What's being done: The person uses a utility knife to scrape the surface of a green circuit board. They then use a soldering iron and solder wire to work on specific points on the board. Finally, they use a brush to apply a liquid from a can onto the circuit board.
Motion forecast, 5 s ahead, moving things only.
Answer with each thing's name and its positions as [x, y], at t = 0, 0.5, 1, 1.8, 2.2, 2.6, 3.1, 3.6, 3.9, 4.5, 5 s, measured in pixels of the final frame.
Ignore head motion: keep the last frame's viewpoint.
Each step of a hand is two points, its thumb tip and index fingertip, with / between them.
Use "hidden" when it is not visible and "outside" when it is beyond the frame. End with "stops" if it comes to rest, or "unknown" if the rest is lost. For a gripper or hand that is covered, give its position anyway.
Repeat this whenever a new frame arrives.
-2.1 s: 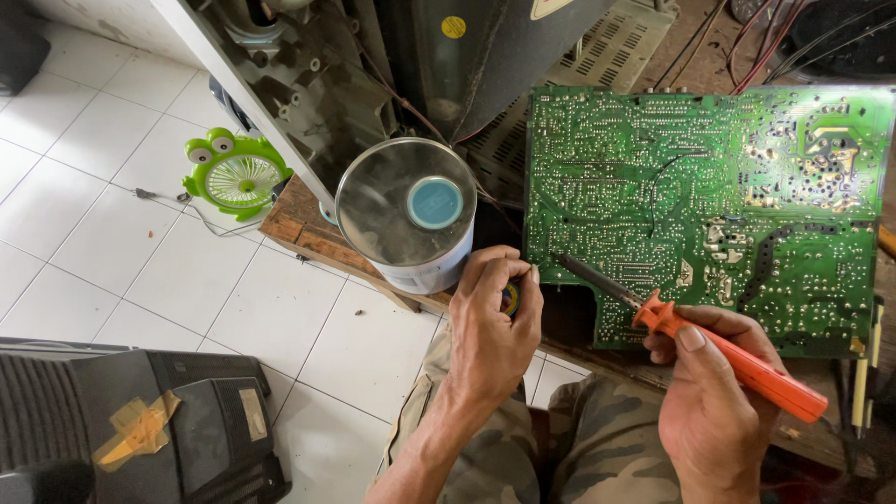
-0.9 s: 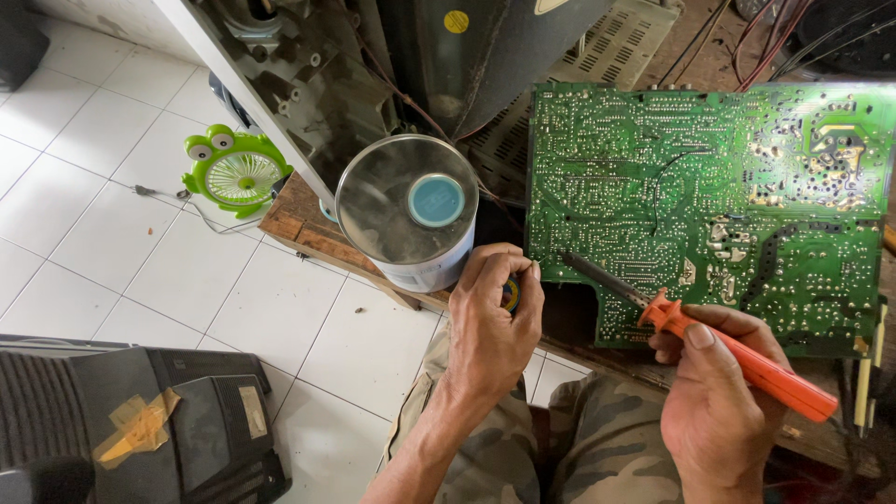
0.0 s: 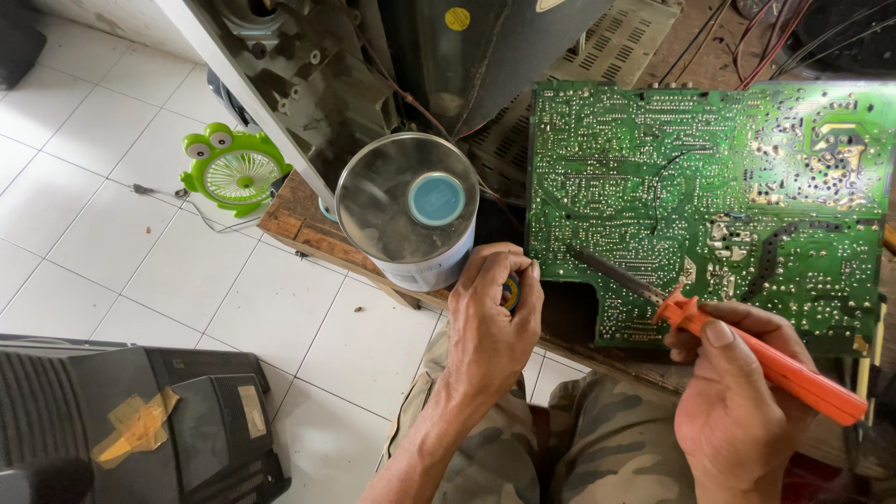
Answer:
orange-handled soldering iron: [713, 329] [692, 330] [685, 326] [696, 326] [688, 323] [690, 322] [689, 319] [701, 308] [700, 310] [702, 313] [706, 315]
right hand: [720, 338]/[711, 321] [700, 342]/[691, 321] [690, 336]/[684, 319] [706, 336]/[694, 319] [694, 333]/[684, 316] [693, 328]/[685, 314] [695, 325]/[686, 312] [709, 309]/[701, 305] [706, 310]/[700, 306] [706, 313]/[698, 306] [713, 319]/[705, 308]

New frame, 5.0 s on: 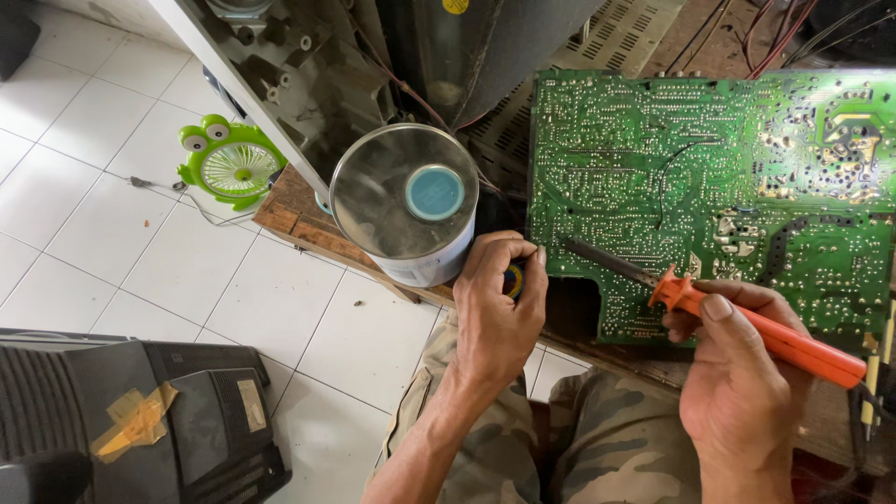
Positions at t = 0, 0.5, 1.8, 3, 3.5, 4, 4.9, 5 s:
orange-handled soldering iron: [711, 308] [704, 308] [712, 304] [701, 301] [701, 301] [713, 301] [729, 315] [733, 316]
blue and yellow solder spool: [511, 281] [510, 279] [500, 285] [508, 274] [510, 273] [500, 297] [375, 303] [356, 313]
left hand: [539, 262]/[536, 264] [539, 258]/[535, 262] [530, 266]/[520, 240] [537, 253]/[531, 260] [539, 253]/[532, 261] [527, 277]/[524, 280] [429, 286]/[354, 240] [393, 283]/[354, 256]
right hand: [719, 312]/[710, 301] [710, 309]/[701, 300] [727, 311]/[718, 300] [710, 303]/[699, 296] [709, 304]/[701, 296] [725, 308]/[715, 298] [751, 323]/[736, 312] [757, 324]/[748, 316]

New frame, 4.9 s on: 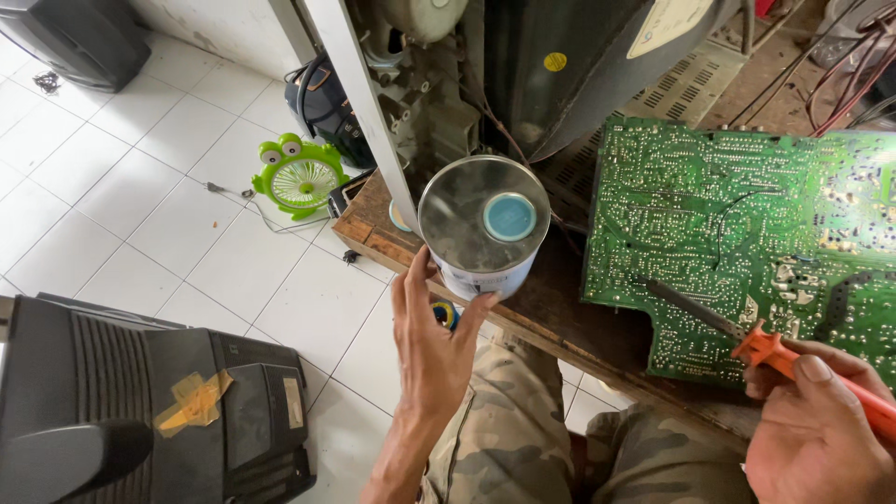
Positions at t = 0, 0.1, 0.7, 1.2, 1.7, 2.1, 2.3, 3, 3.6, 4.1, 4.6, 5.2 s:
orange-handled soldering iron: [788, 364] [793, 365] [815, 369] [831, 380] [848, 393] [837, 381] [832, 383] [827, 376] [824, 388] [814, 383] [804, 390] [804, 386]
metal can with blue cap: [483, 225] [483, 225] [483, 225] [486, 227] [488, 223] [475, 252] [416, 273] [342, 198] [341, 196] [349, 222] [362, 234] [354, 200]
blue and yellow solder spool: [442, 315] [426, 322] [407, 327] hidden hidden hidden hidden hidden hidden hidden hidden hidden
left hand: [493, 305]/[428, 257] [463, 298]/[428, 271] [448, 308]/[426, 278] [511, 206]/[490, 170] [561, 261]/[519, 159] [543, 292]/[500, 194] [470, 307]/[429, 210] [379, 193]/[330, 132] [383, 191]/[329, 125] [384, 233]/[342, 158] [402, 248]/[362, 170] [373, 185]/[363, 139]
right hand: [812, 374]/[796, 362] [819, 376]/[809, 367] [839, 386]/[825, 369] [860, 390]/[843, 384] [881, 408]/[865, 391] [848, 356]/[811, 371] [819, 370]/[798, 392] [814, 385]/[796, 404] [814, 375]/[753, 354] [817, 357]/[796, 355] [793, 364]/[771, 401] [785, 366]/[768, 399]

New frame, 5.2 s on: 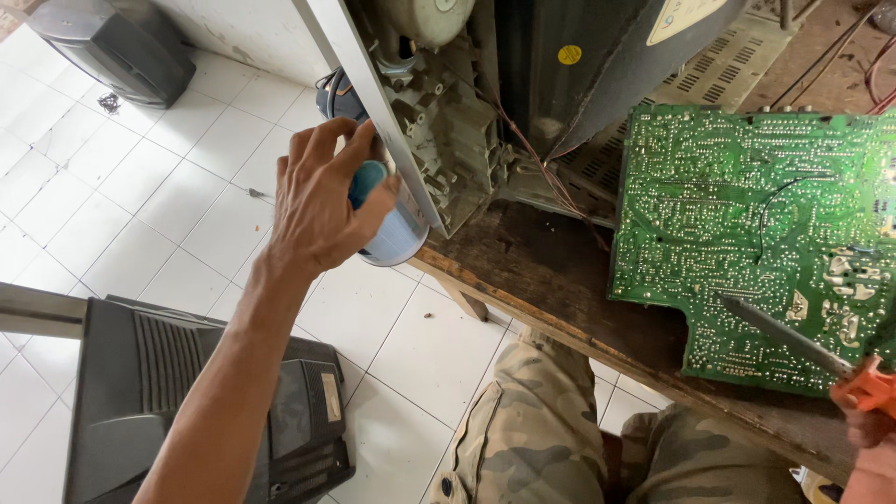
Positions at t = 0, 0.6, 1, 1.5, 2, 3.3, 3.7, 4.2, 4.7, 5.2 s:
orange-handled soldering iron: [868, 388] outside outside [867, 411] [861, 373] [808, 381] [814, 365] [838, 332] [873, 341] [831, 348]
metal can with blue cap: [377, 203] [380, 189] [366, 183] stops
left hand: [392, 189]/[383, 143] [343, 116]/[352, 108] [318, 255]/[331, 246] [582, 242]/[578, 250] [604, 241]/[582, 271] [609, 250]/[587, 270] [609, 250]/[587, 270] [609, 249]/[588, 269] [610, 248]/[592, 264] [608, 248]/[593, 261]
right hand: [845, 365]/[825, 401] outside outside [868, 422]/[865, 387] [864, 388]/[856, 359] [813, 387]/[807, 366] [825, 368]/[808, 351] [839, 329]/[818, 319] [887, 347]/[877, 333] [836, 347]/[819, 334]

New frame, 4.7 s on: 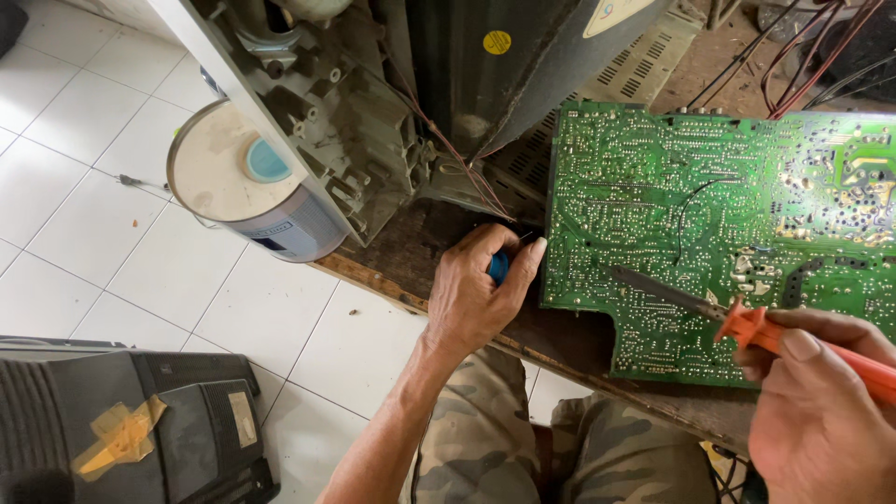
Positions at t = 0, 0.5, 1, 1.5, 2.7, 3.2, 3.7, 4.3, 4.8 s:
orange-handled soldering iron: [777, 339] [741, 346] [738, 343] [741, 339] outside outside outside outside hidden
yellow pen-shaped knife tool: outside outside outside outside outside outside outside outside [873, 461]
left hand: [541, 254]/[522, 269] [539, 254]/[524, 265] [540, 254]/[523, 267] [541, 257]/[525, 267] [513, 275]/[508, 241] [509, 275]/[503, 233] [505, 285]/[495, 235] [505, 301]/[492, 247] [608, 398]/[602, 350]
right hand: [789, 346]/[780, 331] [747, 346]/[730, 331] [751, 345]/[733, 332] [747, 335]/[732, 326] [856, 463]/[865, 448] outside/[870, 484] outside/[891, 487] [855, 474]/outside unknown

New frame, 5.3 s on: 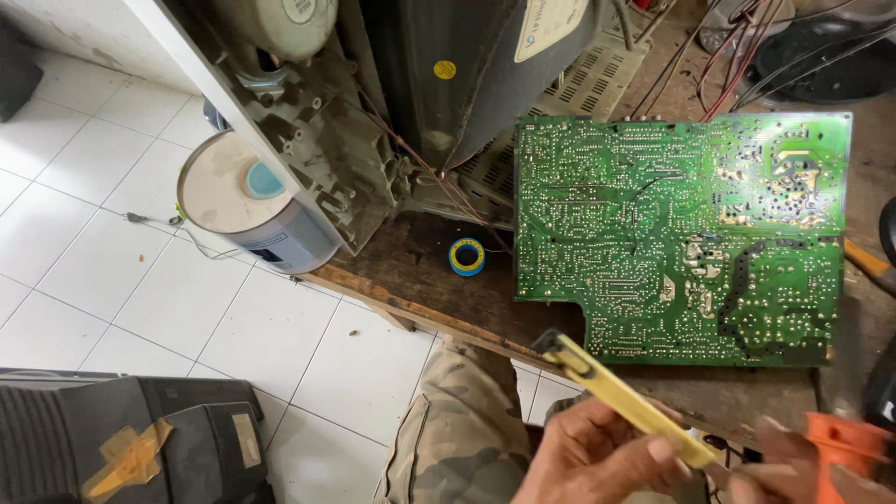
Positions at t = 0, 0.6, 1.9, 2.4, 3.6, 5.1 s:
orange-handled soldering iron: hidden [652, 394] [639, 374] stops
yellow pen-shaped knife tool: [630, 403] [423, 279] [468, 288] [468, 290] [464, 294] [418, 289]
left hand: [678, 460]/[685, 428] [495, 288]/[481, 280] [520, 286]/[522, 277] [523, 284]/[525, 281] [521, 284]/[523, 285] [472, 274]/[474, 262]

